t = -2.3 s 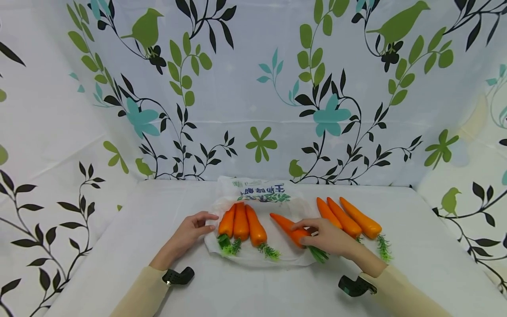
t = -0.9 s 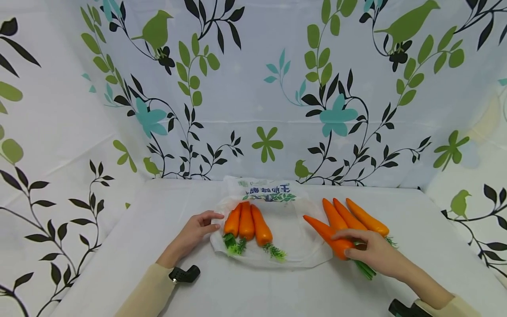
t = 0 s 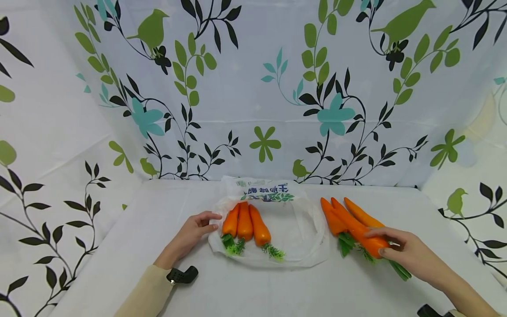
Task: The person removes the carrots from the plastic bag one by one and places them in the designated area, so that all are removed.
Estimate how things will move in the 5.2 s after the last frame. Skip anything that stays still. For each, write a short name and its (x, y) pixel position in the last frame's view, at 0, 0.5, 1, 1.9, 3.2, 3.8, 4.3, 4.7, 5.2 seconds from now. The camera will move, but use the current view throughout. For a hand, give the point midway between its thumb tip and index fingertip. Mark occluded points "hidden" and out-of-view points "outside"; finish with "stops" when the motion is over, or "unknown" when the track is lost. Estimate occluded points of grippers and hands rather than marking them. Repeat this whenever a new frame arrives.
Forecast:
orange carrot with dark green stalks: (362, 234) (377, 229) (386, 224) (388, 220) (374, 218) stops
right hand: (364, 241) (379, 235) (387, 229) (387, 226) (377, 224) (380, 221) (379, 216) (369, 218) (348, 227)

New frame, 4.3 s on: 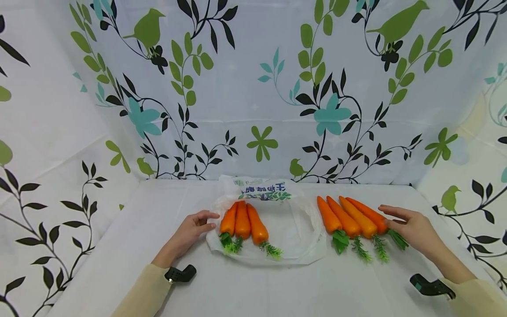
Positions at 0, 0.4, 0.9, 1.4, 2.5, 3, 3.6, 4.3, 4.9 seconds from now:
right hand: (375, 214) (365, 216) (344, 225) (321, 229) (269, 222) (256, 225) (252, 230) (258, 232) (260, 232)

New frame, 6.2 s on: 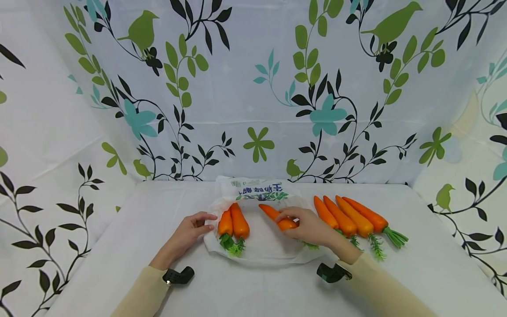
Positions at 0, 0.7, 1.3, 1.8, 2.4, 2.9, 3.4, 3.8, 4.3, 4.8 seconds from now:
orange carrot with feathery leaves: (279, 218) (292, 220) (308, 223) (324, 224) (343, 221) (358, 217) (372, 214) (384, 208) (388, 208) (384, 209)
right hand: (276, 227) (291, 230) (309, 234) (324, 236) (340, 235) (358, 229) (368, 223) (380, 216) (388, 213) (383, 213)

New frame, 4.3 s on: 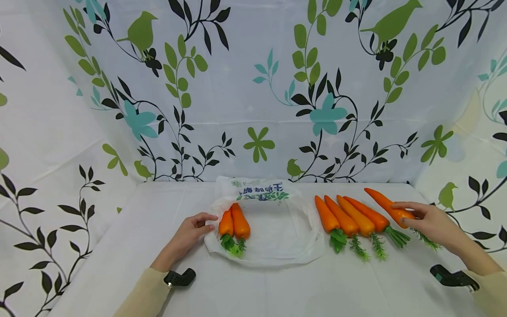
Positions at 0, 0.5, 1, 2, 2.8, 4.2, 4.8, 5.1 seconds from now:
orange carrot with feathery leaves: (390, 207) (385, 208) stops
right hand: (390, 213) (385, 213) (382, 211) (379, 214) (382, 212) (356, 219) (332, 225) (321, 226)

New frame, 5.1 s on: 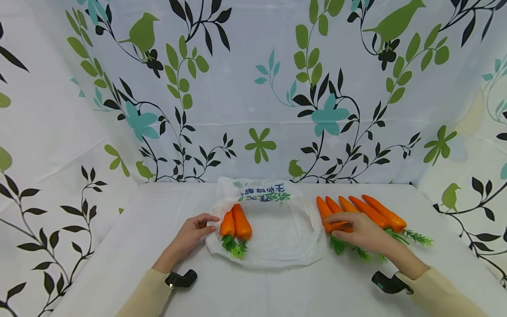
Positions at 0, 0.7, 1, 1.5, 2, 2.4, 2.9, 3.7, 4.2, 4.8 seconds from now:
orange carrot with light green leaves: (242, 223) (242, 223) (242, 223) (242, 223) (242, 223) (242, 223) (244, 223) (249, 224) (251, 224) (257, 221)
right hand: (323, 227) (293, 224) (280, 221) (262, 220) (244, 219) (237, 222) (239, 229) (247, 234) (250, 230) (257, 227)

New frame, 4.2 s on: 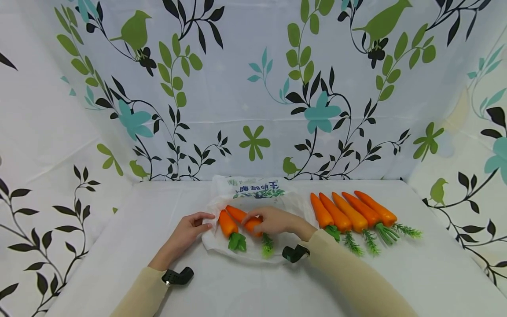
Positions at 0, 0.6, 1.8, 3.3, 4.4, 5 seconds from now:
orange carrot with light green leaves: (246, 221) (252, 218) (279, 219) (308, 223) (356, 210) (382, 204)
right hand: (245, 227) (251, 224) (278, 223) (309, 227) (356, 214) (381, 208)

